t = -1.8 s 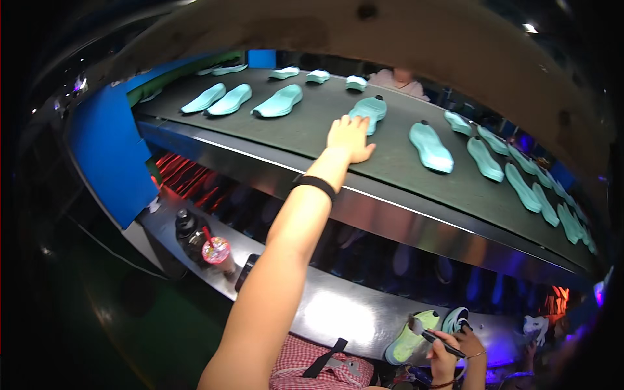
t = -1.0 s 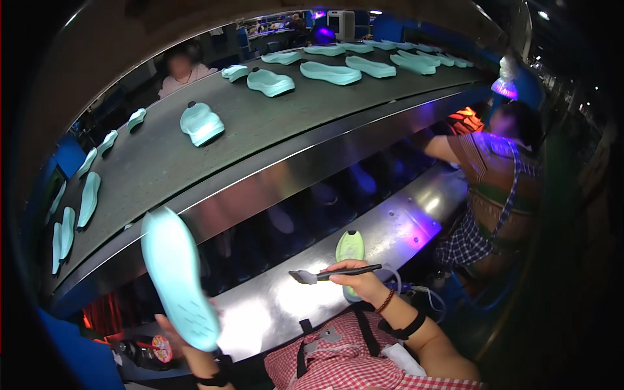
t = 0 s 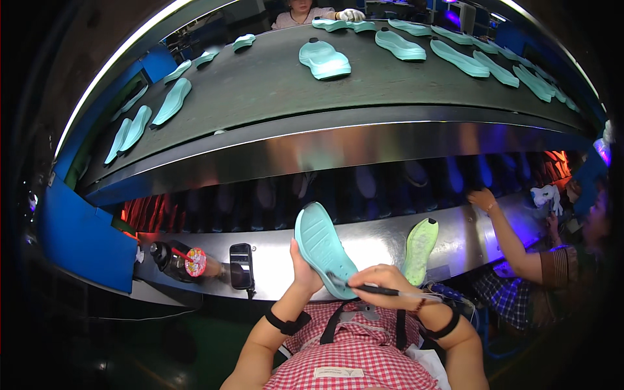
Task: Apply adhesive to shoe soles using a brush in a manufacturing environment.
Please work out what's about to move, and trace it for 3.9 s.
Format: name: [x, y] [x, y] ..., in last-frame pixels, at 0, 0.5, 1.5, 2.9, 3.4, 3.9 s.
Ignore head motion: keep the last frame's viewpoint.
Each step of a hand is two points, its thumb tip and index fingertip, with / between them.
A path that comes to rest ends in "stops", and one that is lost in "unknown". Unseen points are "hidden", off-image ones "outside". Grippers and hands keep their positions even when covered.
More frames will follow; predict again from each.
black-handled glue brush: [371, 289] [378, 256] [387, 279] [394, 268] [387, 287] [397, 287]
turquoise shoe sole: [326, 251] [340, 258] [324, 241] [310, 229] [360, 222] [374, 260]
left hand: [291, 239]/[329, 231] [299, 238]/[340, 225] [278, 237]/[331, 221] [254, 236]/[315, 203] [314, 236]/[348, 233] [342, 257]/[362, 261]
right hand: [360, 292]/[353, 283] [366, 267]/[361, 255] [369, 294]/[361, 284] [390, 278]/[383, 268] [379, 297]/[370, 288] [400, 293]/[387, 289]

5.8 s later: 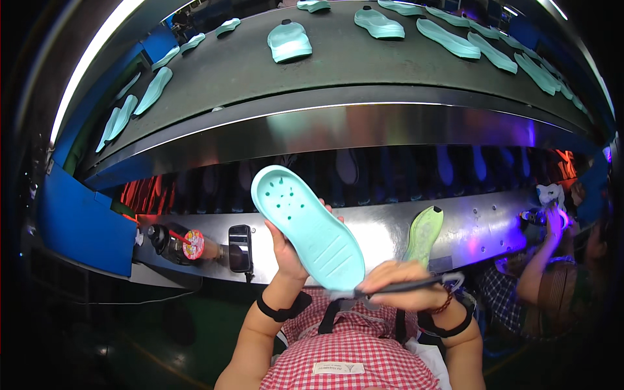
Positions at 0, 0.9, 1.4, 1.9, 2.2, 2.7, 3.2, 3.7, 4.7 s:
black-handled glue brush: [388, 288] [375, 277] [384, 280] [389, 295] [397, 280] [395, 237] [449, 244] [444, 227] [462, 269]
turquoise shoe sole: [308, 229] [328, 198] [341, 199] [361, 260] [357, 257] [359, 236] [301, 164] [186, 76] [186, 76]
left hand: [261, 220]/[309, 195] [293, 228]/[333, 209] [296, 217]/[338, 209] [338, 253]/[352, 253] [337, 253]/[348, 251] [329, 237]/[353, 234] [253, 187]/[291, 166] [234, 97]/[228, 74] [292, 108]/[273, 87]
right hand: [374, 295]/[367, 284] [366, 283]/[356, 270] [372, 291]/[361, 279] [386, 297]/[371, 294] [399, 285]/[378, 282] [395, 240]/[387, 232] [445, 253]/[441, 242] [442, 227]/[437, 219] [452, 272]/[455, 264]

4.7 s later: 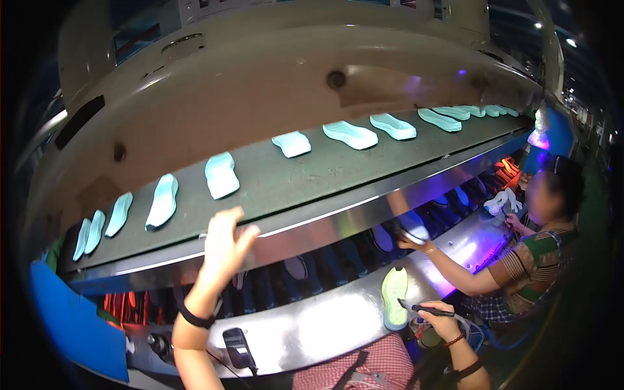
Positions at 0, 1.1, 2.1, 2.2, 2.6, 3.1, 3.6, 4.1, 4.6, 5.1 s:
black-handled glue brush: [427, 309] [420, 305] [411, 309] [411, 310] [416, 315] [403, 320] [397, 308] [363, 325] [359, 332] [371, 321]
stacked pair of turquoise soles: [221, 175] hidden [313, 193] [312, 194] [311, 221] [400, 266] [387, 193] hidden hidden hidden
left hand: [253, 234]/[235, 219] [291, 158]/[296, 134] [286, 206]/[290, 200] [294, 212]/[295, 206] [316, 269]/[321, 248] [376, 293]/[381, 285] [384, 182]/[386, 185] unknown
right hand: [419, 315]/[420, 309] [421, 311]/[416, 305] [415, 311]/[410, 305] [415, 312]/[410, 305] [420, 318]/[416, 311] [402, 330]/[401, 320] [404, 321]/[402, 311] [501, 250]/[501, 242] [508, 253]/[511, 243] [499, 257]/[500, 250]

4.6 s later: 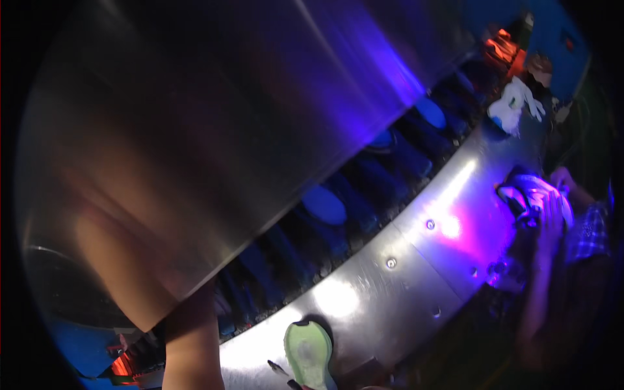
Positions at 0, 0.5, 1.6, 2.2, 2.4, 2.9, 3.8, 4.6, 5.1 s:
black-handled glue brush: [291, 381] [295, 379] outside [321, 384] [330, 387] [323, 372] outside stops
stacked pair of turquoise soles: hidden hidden [256, 233] [242, 347] [246, 342] [245, 343] [253, 353] [253, 350] [248, 352]
left hand: [244, 171]/[259, 168] [242, 180]/[258, 177] [217, 240]/[235, 229] [240, 375]/[240, 356] [248, 371]/[247, 356] [259, 374]/[246, 360] [244, 374]/[244, 351] [244, 372]/[236, 353] [220, 364]/[242, 366]
right hand: [546, 217]/[550, 199] [533, 237]/[536, 223] outside outside/[321, 383] [325, 389]/[326, 379] [321, 378]/[321, 367] outside/[326, 386] outside outside

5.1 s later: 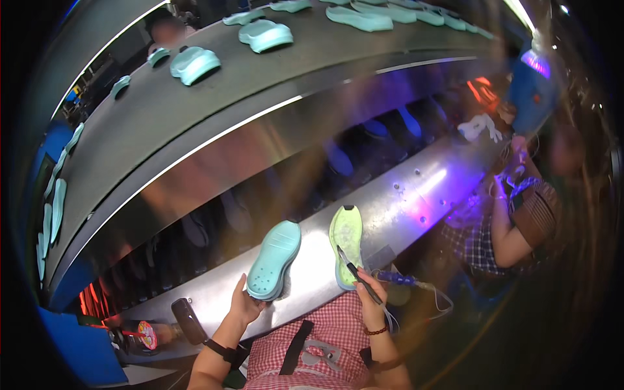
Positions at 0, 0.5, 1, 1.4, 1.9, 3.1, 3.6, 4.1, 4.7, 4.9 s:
black-handled glue brush: [358, 275] [349, 277] [354, 264] [351, 263] [356, 264] [353, 262] [362, 259] [345, 284] [360, 256] [345, 258]
stacked pair of turquoise soles: [274, 260] [267, 258] [270, 227] [273, 234] [273, 230] [280, 214] [316, 146] [329, 142] [331, 128] [314, 113]
left hand: [243, 275]/[263, 279] [250, 285]/[255, 279] [257, 252]/[263, 249] [264, 262]/[266, 254] [264, 259]/[266, 250] [268, 245]/[273, 234] [297, 136]/[298, 134] [319, 126]/[319, 124] [306, 129]/[307, 127] [294, 121]/[295, 120]
right hand: [359, 285]/[359, 274] [349, 291]/[349, 279] [355, 281]/[356, 269] [351, 278]/[351, 267] [355, 278]/[355, 269] [353, 281]/[358, 258] [366, 271]/[367, 255] [346, 283]/[339, 284] [354, 254]/[351, 243] [347, 243]/[345, 232]

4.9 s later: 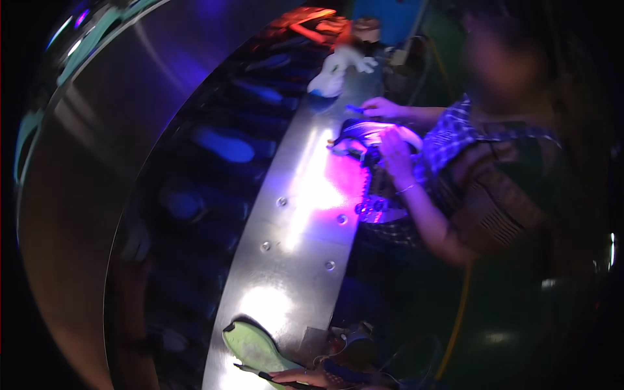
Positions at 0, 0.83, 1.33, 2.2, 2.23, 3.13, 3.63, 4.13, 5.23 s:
black-handled glue brush: [273, 378] [280, 382] [285, 384] [288, 372] [288, 368] [264, 320] [278, 323] outside outside
stacked pair of turquoise soles: [135, 239] [143, 234] [141, 288] [227, 380] [226, 379] [224, 373] [242, 361] outside outside
left hand: [122, 273]/[127, 260] [135, 220]/[144, 211] [128, 308]/[138, 291] outside outside outside/[230, 380] [276, 383]/[263, 376] outside outside
right hand: [263, 364]/[253, 352] [348, 346]/[351, 341] outside/[272, 386] [289, 374]/[281, 365] [287, 370]/[279, 360] [281, 323]/[273, 318] [285, 326]/[280, 318] outside/[280, 386] outside

